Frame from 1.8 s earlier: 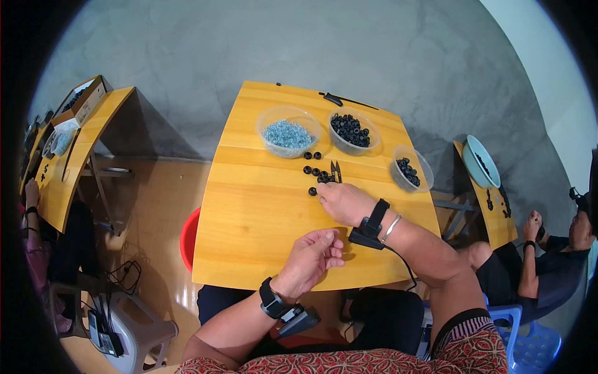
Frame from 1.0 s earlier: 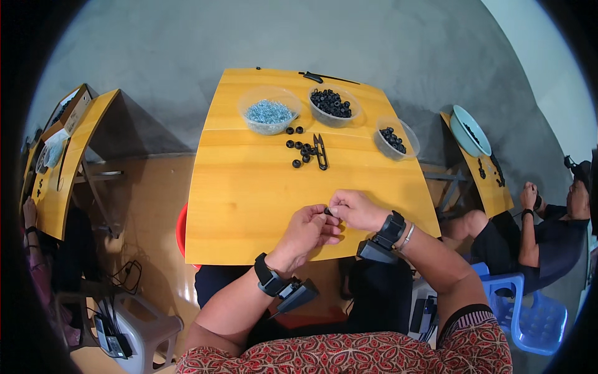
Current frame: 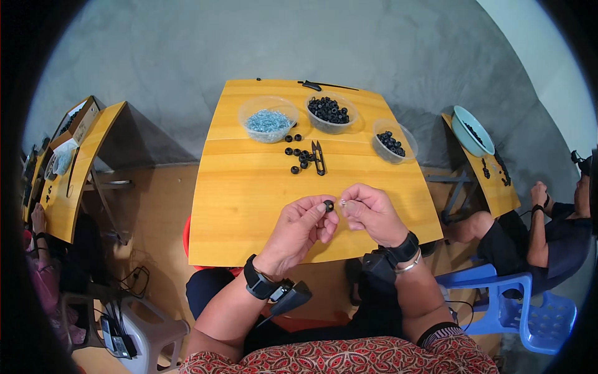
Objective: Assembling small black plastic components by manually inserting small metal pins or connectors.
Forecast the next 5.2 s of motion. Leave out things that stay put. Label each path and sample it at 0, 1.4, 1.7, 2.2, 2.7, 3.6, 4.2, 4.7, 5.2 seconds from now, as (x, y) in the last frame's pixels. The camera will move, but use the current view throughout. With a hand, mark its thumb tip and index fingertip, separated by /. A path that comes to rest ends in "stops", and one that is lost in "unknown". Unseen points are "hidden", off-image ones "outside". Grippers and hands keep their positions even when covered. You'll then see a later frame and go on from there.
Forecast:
round black plastic housing: (328, 206) (344, 216) (341, 214) (343, 214) (352, 219) (352, 218) (353, 218) (355, 222) (354, 225)
small metal spring: (343, 203) (346, 216) (343, 215) (345, 214) hidden hidden hidden hidden hidden
small black plastic plunger: hidden hidden hidden (371, 213) (367, 217) (364, 221) (362, 221) (363, 223) (361, 226)
left hand: (322, 206)/(334, 205) (337, 216)/(350, 212) (335, 215)/(348, 210) (335, 215)/(348, 212) (343, 221)/(355, 216) (343, 221)/(355, 212) (347, 223)/(356, 214) stops
right hand: (345, 207)/(341, 208) (379, 197)/(376, 194) (378, 213)/(368, 215) (370, 221)/(356, 203) (367, 225)/(365, 209) (364, 229)/(368, 218) (362, 229)/(368, 223) (363, 228)/(369, 225) (362, 232)/(367, 230)

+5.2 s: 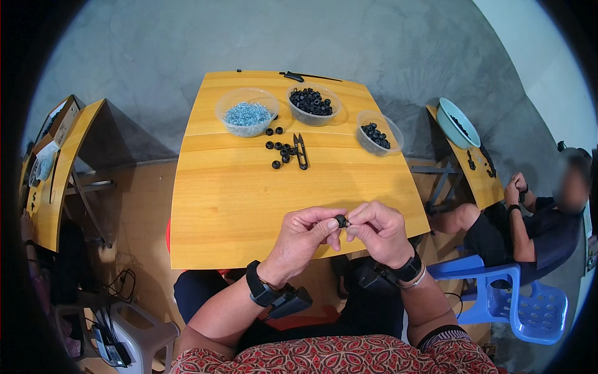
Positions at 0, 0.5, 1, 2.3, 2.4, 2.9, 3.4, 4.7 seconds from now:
round black plastic housing: (340, 222) (342, 224) (340, 223) (340, 223) (340, 224) (342, 224) (337, 220) (339, 234)
small black plastic plunger: (348, 223) (349, 227) hidden hidden hidden hidden (339, 227) (343, 241)
left hand: (334, 225)/(343, 214) (336, 227)/(341, 220) (332, 224)/(339, 219) (333, 223)/(336, 222) (332, 223)/(335, 222) (336, 227)/(341, 222) (328, 219)/(335, 216) (336, 236)/(325, 188)
right hand: (349, 229)/(354, 227) (351, 230)/(356, 231) (346, 231)/(352, 230) (346, 236)/(350, 234) (346, 235)/(350, 233) (347, 235)/(353, 232) (348, 234)/(350, 209) (333, 253)/(325, 221)

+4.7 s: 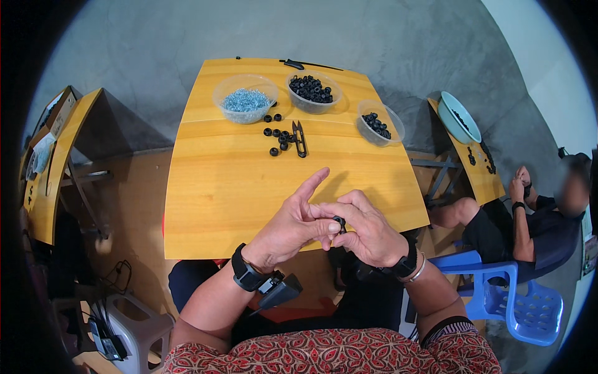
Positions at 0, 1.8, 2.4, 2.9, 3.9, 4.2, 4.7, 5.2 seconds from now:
round black plastic housing: (338, 224) (340, 238) (350, 212) (343, 205) (361, 185) (379, 120) hidden hidden
small black plastic plunger: (342, 231) hidden hidden (350, 204) hidden hidden hidden hidden
left hand: (335, 226)/(323, 176) (365, 265)/(361, 220) (339, 213)/(347, 211) (333, 207)/(340, 203) (318, 200)/(326, 207) (305, 189)/(311, 193) (299, 197)/(309, 196) (304, 197)/(313, 199)
right hand: (332, 244)/(323, 210) (328, 247)/(331, 237) (349, 221)/(336, 200) (355, 209)/(353, 207) (358, 193)/(357, 183) (381, 128)/(383, 121) (318, 105)/(315, 92) (311, 103)/(304, 91)

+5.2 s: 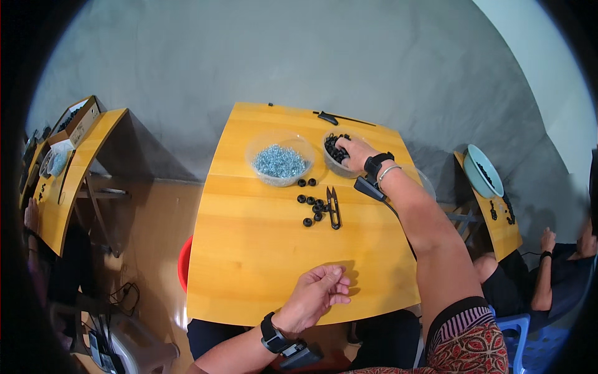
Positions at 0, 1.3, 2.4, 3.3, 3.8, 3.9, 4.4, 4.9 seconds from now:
round black plastic housing: hidden (334, 239) (334, 239) (344, 266) (339, 282) (337, 282) (336, 277) (346, 287)
small black plastic plunger: hidden hidden (356, 233) (356, 233) (356, 233) (356, 233) (370, 236) (373, 241)
left hand: (335, 271)/(343, 272) (324, 267)/(309, 245) (314, 262)/(314, 253) (327, 269)/(338, 271) (339, 283)/(347, 278) (336, 283)/(346, 278) (329, 273)/(340, 268) (344, 290)/(348, 284)
right hand: (343, 163)/(337, 150) (344, 235)/(335, 221) (365, 226)/(361, 226) (348, 271)/(342, 264) (371, 237)/(365, 228) (365, 236)/(357, 228) (369, 235)/(366, 234) (369, 234)/(362, 237)

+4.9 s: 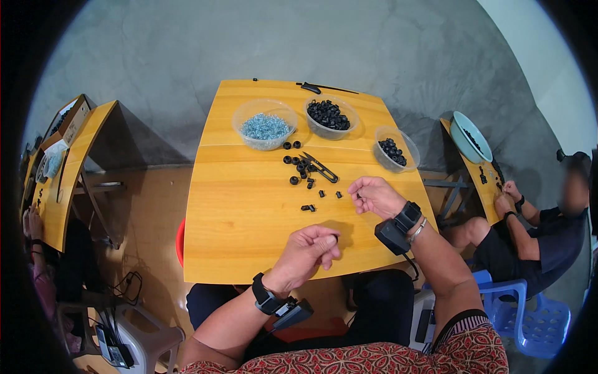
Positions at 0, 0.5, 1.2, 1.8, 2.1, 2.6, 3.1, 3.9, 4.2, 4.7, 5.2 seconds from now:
round black plastic housing: (335, 238) (324, 232) (309, 222) (311, 226) (311, 227) (311, 227) (311, 226) (309, 224) (312, 228) stops
small black plastic plunger: (359, 195) (339, 190) stops
small metal spring: hidden hidden hidden hidden hidden hidden hidden hidden (364, 193) (364, 193) (348, 195)
bunch of small metal springs: hidden hidden hidden hidden hidden (272, 129) (306, 118) (346, 172) stops
left hand: (333, 243)/(336, 236) (319, 232)/(329, 229) (304, 221)/(307, 212) (306, 225)/(308, 215) (306, 227)/(314, 218) (307, 227)/(316, 221) (305, 227)/(315, 221) (303, 223)/(310, 219) (305, 224)/(313, 220) (310, 228)/(317, 222) (310, 229)/(317, 221)
right hand: (355, 190)/(348, 193) (349, 188)/(346, 187) (337, 176)/(336, 172) (273, 139)/(261, 122) (268, 145)/(256, 130) (272, 134)/(267, 128) (305, 125)/(304, 121) (385, 192)/(383, 190) (366, 191)/(363, 188) (362, 196)/(361, 191) (349, 203)/(349, 197)

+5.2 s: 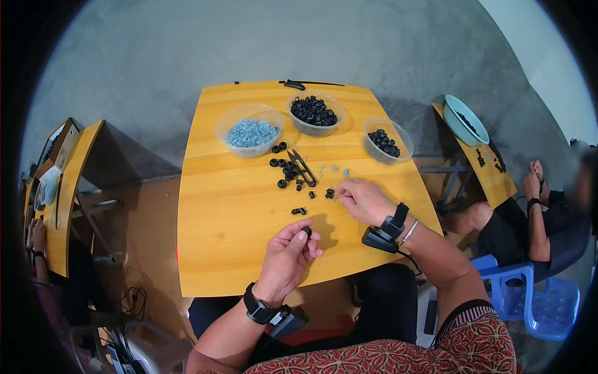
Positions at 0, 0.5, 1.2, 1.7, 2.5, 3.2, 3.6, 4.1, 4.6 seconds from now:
round black plastic housing: (306, 232) (307, 230) (311, 232) (315, 235) (323, 238) (320, 237) (316, 234) stops
small metal spring: (336, 197) hidden hidden (327, 236) (319, 238) (314, 239) (308, 237) stops
left hand: (302, 233)/(309, 224) (301, 232)/(311, 223) (304, 235)/(313, 226) (308, 239)/(319, 228) (317, 243)/(324, 233) (313, 240)/(322, 235) (309, 236)/(320, 231) stops
right hand: (342, 202)/(341, 195) (337, 202)/(339, 196) (349, 207)/(349, 203) (343, 234)/(343, 228) (333, 243)/(329, 237) (350, 203)/(346, 195) (337, 201)/(333, 194) (357, 199)/(354, 195) (350, 194)/(344, 198)

